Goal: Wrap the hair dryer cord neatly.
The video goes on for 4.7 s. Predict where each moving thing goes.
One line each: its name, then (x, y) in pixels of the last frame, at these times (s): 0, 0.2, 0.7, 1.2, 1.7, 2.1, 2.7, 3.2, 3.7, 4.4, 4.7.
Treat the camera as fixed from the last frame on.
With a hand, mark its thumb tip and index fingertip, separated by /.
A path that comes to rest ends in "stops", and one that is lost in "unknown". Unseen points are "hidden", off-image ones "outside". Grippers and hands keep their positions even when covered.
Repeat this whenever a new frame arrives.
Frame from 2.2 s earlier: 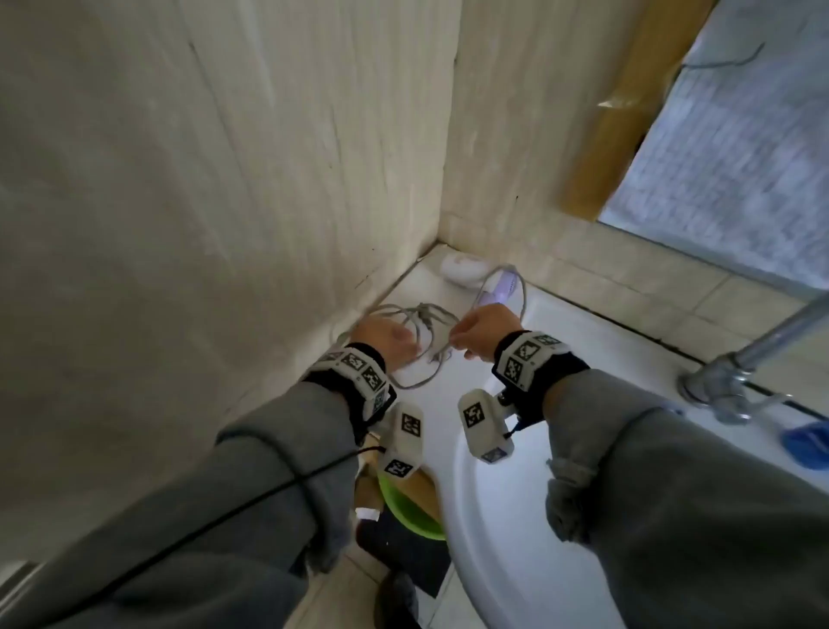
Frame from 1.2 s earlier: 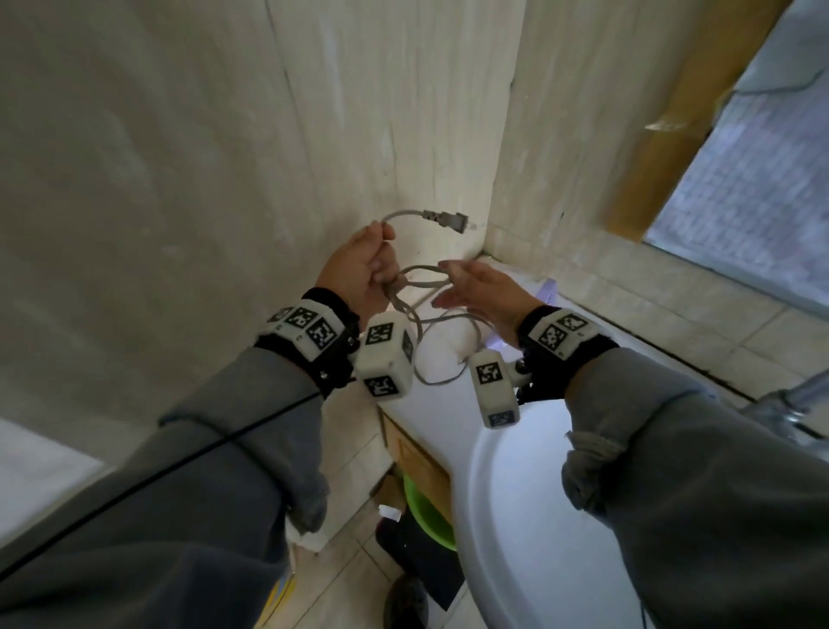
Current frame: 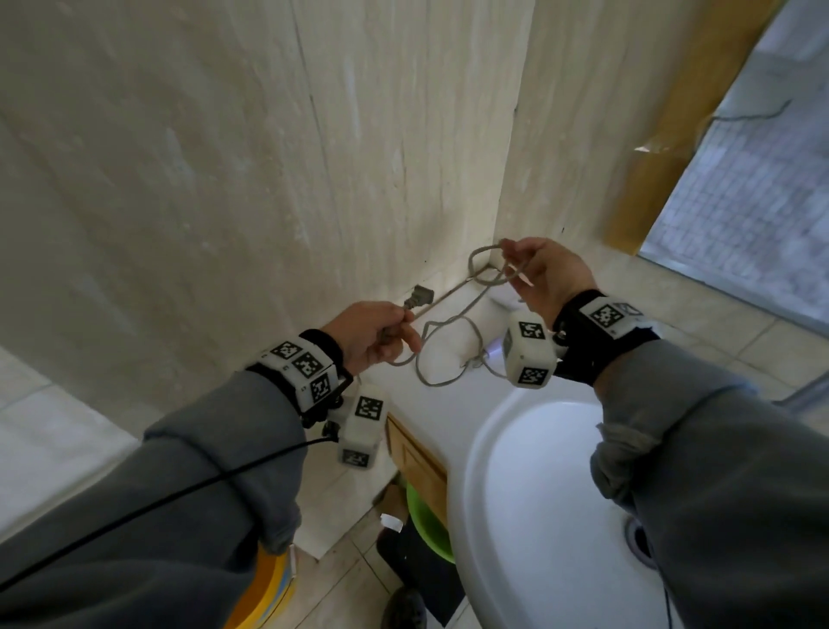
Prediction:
grey hair dryer cord with plug: (456, 305) (461, 321) (455, 352) (453, 354) (461, 334) (455, 356) (446, 307) (453, 329) (459, 324) (480, 339) (480, 336)
left hand: (399, 314)/(409, 320) (419, 336)/(425, 340) (415, 331)/(420, 335) (406, 323)/(417, 336) (411, 264)/(417, 270) (420, 310)/(420, 328) (451, 297)/(462, 303) (444, 283)/(445, 304) (447, 257)/(448, 282) (489, 286)/(481, 313) (476, 283)/(487, 308)
right hand: (525, 279)/(517, 252) (508, 257)/(510, 245) (460, 324)/(458, 299) (489, 332)/(474, 338) (432, 421)/(419, 394) (494, 340)/(473, 333) (454, 298)/(450, 288) (466, 312)/(458, 274) (485, 275)/(479, 288) (480, 301)/(485, 322) (503, 291)/(484, 280)

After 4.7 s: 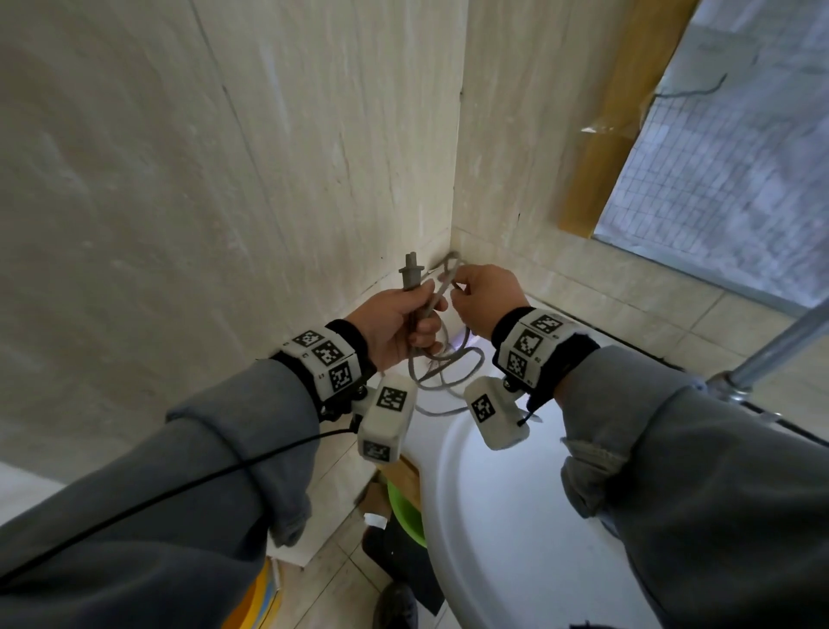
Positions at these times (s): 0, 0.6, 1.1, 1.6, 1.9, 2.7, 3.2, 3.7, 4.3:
grey hair dryer cord with plug: (440, 335) (413, 305) (420, 323) (414, 323) (413, 315) (411, 307) (411, 322) (417, 326) (420, 315)
left hand: (431, 281)/(443, 307) (356, 203)/(351, 260) (358, 221)/(341, 270) (375, 288)/(344, 311) (374, 332)/(336, 353) (383, 286)/(383, 310) (406, 319)/(432, 282) (399, 332)/(396, 339) (404, 316)/(398, 337)
right hand: (461, 286)/(441, 275) (421, 388)/(413, 343) (457, 332)/(460, 332) (495, 323)/(500, 328) (551, 270)/(542, 283) (459, 291)/(438, 310) (421, 306)/(410, 313) (445, 327)/(448, 305) (478, 292)/(451, 293)

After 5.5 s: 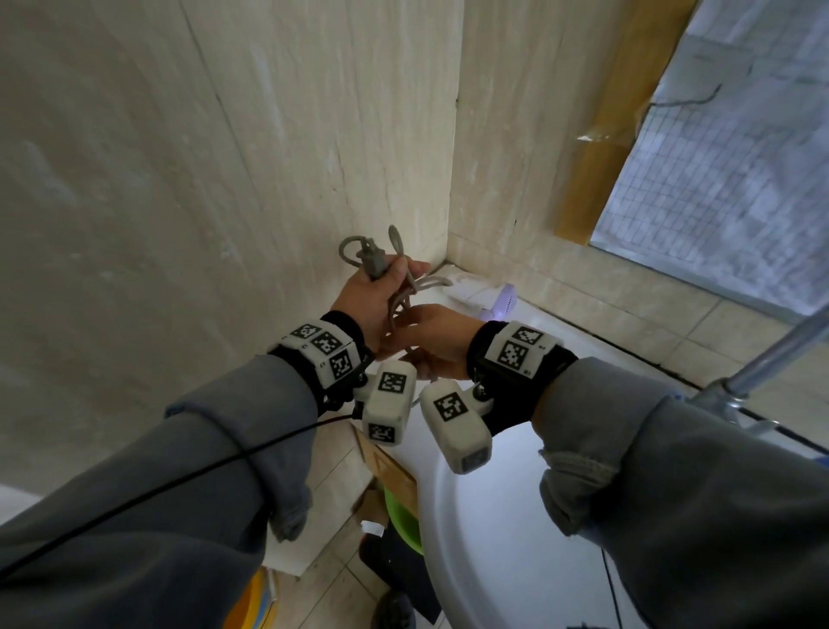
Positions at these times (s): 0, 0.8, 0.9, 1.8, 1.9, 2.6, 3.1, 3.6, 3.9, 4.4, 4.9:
grey hair dryer cord with plug: (396, 279) (386, 314) (388, 316) (399, 264) (400, 264) (401, 286) (400, 290) (414, 276) (418, 280) (399, 250) (397, 266)
left hand: (399, 260)/(416, 271) (331, 256)/(337, 276) (340, 260)/(344, 281) (407, 286)/(408, 294) (401, 274)/(412, 282) (391, 266)/(373, 281) (398, 259)/(398, 284) (416, 286)/(425, 291) (414, 259)/(417, 275) (371, 205)/(377, 220) (409, 266)/(395, 280)

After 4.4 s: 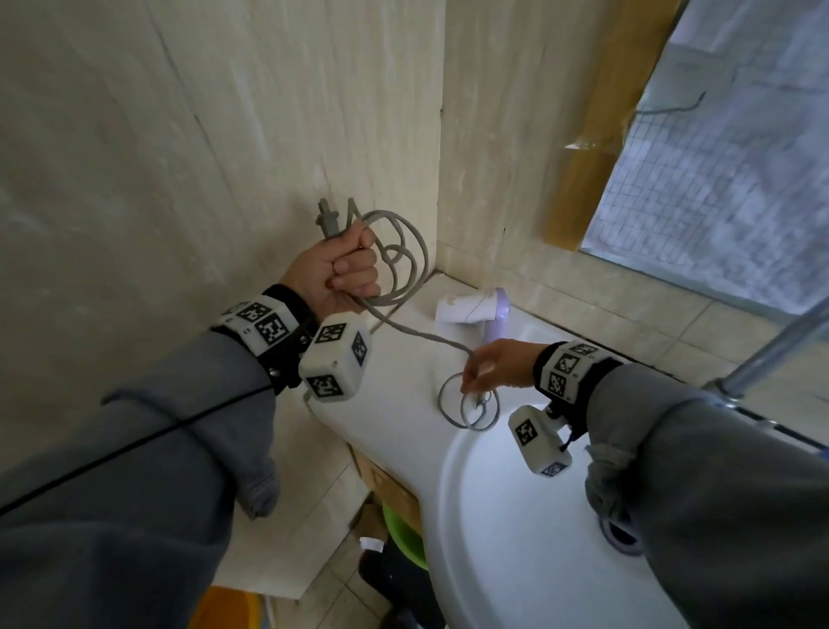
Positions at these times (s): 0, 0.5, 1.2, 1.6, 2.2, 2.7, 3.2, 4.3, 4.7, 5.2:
white and purple hair dryer: (486, 313) (486, 313) (486, 313) (486, 313) (486, 313) (486, 313) (486, 313) (476, 302) (455, 276) (477, 259)
grey hair dryer cord with plug: (391, 266) (390, 281) (405, 269) (399, 274) (402, 258) (401, 305) (410, 279) (426, 267) (438, 303) (458, 320)
left hand: (361, 222)/(369, 238) (402, 283)/(390, 298) (419, 278)/(425, 302) (425, 263)/(433, 282) (384, 217)/(392, 234) (420, 308)/(404, 323) (431, 290)/(431, 294) (421, 224)/(417, 255) (439, 263)/(430, 291) (456, 281)/(451, 304)
right hand: (464, 390)/(464, 388) (472, 309)/(469, 317) (421, 275)/(427, 270) (407, 296)/(406, 297) (457, 358)/(451, 366) (455, 313)/(453, 321) (441, 271)/(444, 296) (454, 306)/(459, 330) (461, 302)/(445, 313) (497, 285)/(461, 308)

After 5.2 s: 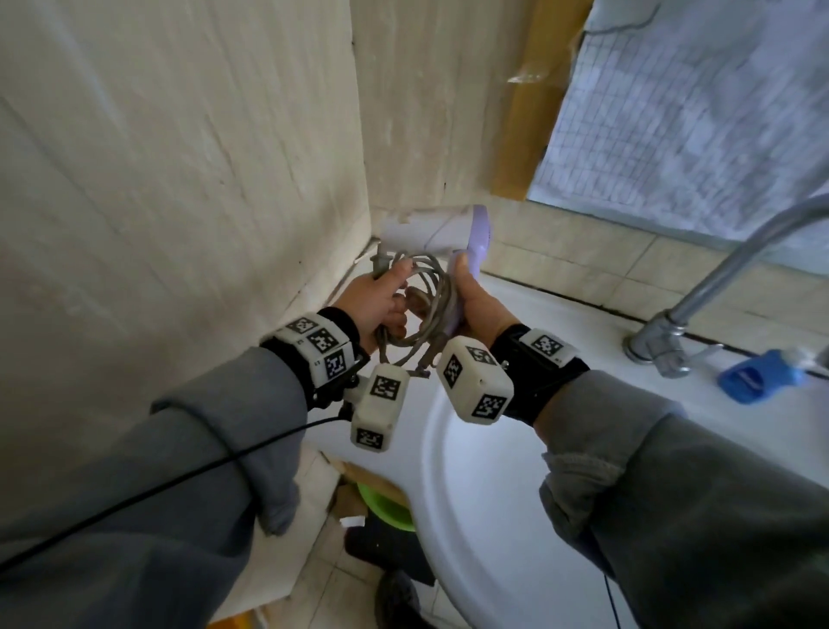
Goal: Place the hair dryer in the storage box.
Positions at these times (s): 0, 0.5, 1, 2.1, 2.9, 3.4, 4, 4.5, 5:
white and purple hair dryer: (453, 240) (516, 303) outside outside outside outside outside outside outside
grey hair dryer cord with plug: (420, 301) (464, 371) outside outside outside outside outside outside outside
left hand: (411, 256)/(408, 283) (452, 309)/(444, 342) (726, 526)/(706, 608) outside outside outside outside outside outside
right hand: (455, 254)/(418, 284) (469, 339)/(482, 320) (744, 591)/(757, 534) outside outside outside outside outside outside

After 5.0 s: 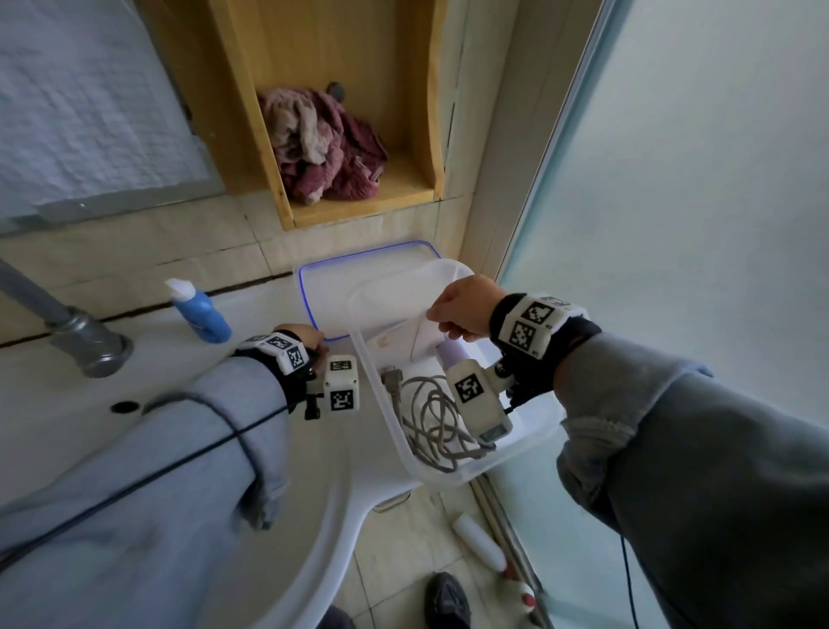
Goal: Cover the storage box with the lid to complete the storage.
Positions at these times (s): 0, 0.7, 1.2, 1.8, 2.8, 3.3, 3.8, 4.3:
clear plastic storage box: (443, 374) (442, 375) (420, 376) (397, 470) (431, 418) (412, 383) (387, 317) (388, 306)
clear lid with blue rim: (372, 288) (330, 279) (243, 303) (242, 354) (416, 341) (398, 316) (373, 273) (371, 267)
left hand: (324, 338)/(320, 340) (287, 327)/(293, 322) (240, 382)/(200, 345) (104, 526)/(142, 428) (418, 492)/(405, 417) (404, 450)/(385, 377) (382, 366)/(363, 310) (384, 352)/(362, 295)
right hand: (432, 313)/(436, 321) (487, 312)/(504, 324) (463, 317)/(493, 339) (391, 281)/(350, 344) (490, 370)/(495, 339) (464, 334)/(470, 312) (433, 269)/(439, 254) (432, 260)/(436, 245)

